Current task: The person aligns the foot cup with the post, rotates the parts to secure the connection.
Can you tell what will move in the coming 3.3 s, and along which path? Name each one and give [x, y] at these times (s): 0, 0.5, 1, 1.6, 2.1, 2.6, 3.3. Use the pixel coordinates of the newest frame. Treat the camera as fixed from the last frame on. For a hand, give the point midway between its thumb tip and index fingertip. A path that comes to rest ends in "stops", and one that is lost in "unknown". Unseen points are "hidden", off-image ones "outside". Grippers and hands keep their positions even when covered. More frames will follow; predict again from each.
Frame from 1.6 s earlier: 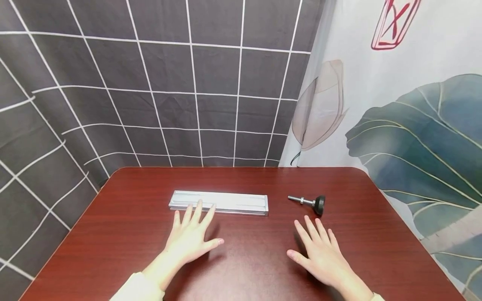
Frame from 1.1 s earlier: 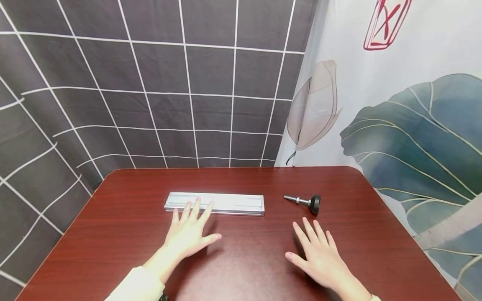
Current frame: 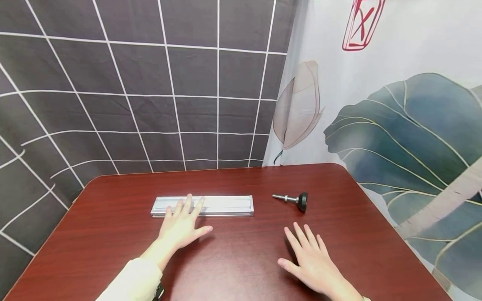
left hand: [210, 213] [213, 210] [215, 209] [216, 207] [219, 207] unknown

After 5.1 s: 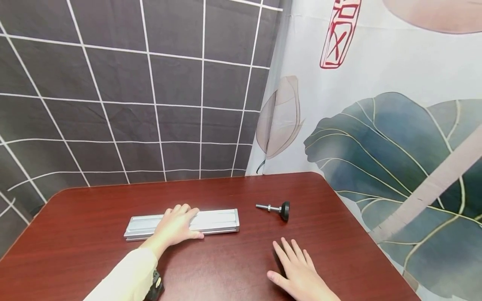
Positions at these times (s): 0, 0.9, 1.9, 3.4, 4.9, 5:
silver aluminum post: [184, 224] [190, 228] [188, 234] [189, 243] [190, 246] [191, 247]
left hand: [203, 226] [206, 229] [202, 235] [199, 245] [201, 249] [201, 250]
right hand: [274, 259] [274, 259] [278, 246] [297, 218] [291, 211] [290, 211]

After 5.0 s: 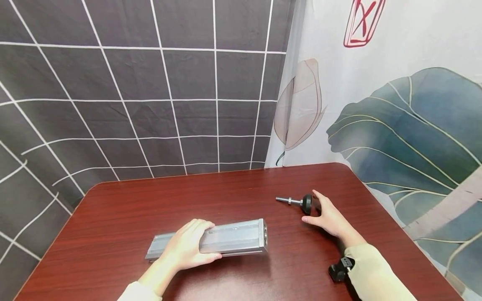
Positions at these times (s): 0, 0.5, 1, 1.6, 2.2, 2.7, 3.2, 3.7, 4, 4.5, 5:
black foot cup with threaded bolt: [298, 202] [298, 202] [298, 202] [299, 204] [301, 205] [303, 208] [301, 207] [300, 209] [302, 214] [297, 220] [296, 223]
right hand: [312, 205] [311, 204] [311, 203] [309, 206] [312, 206] [313, 205] [312, 202] [312, 204] [315, 208] [310, 215] [309, 218]

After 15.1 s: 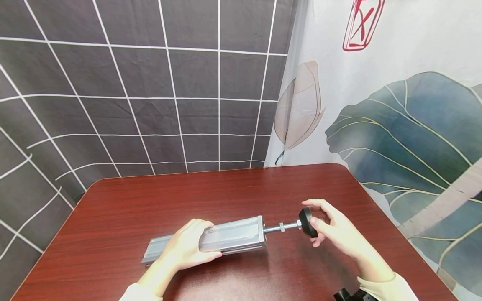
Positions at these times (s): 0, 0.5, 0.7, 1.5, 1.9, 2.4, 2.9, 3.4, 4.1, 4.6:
right hand: [310, 214] [314, 213] [315, 221] [310, 220] [308, 216] [308, 216] [309, 217] [311, 221] [309, 224] [307, 220]

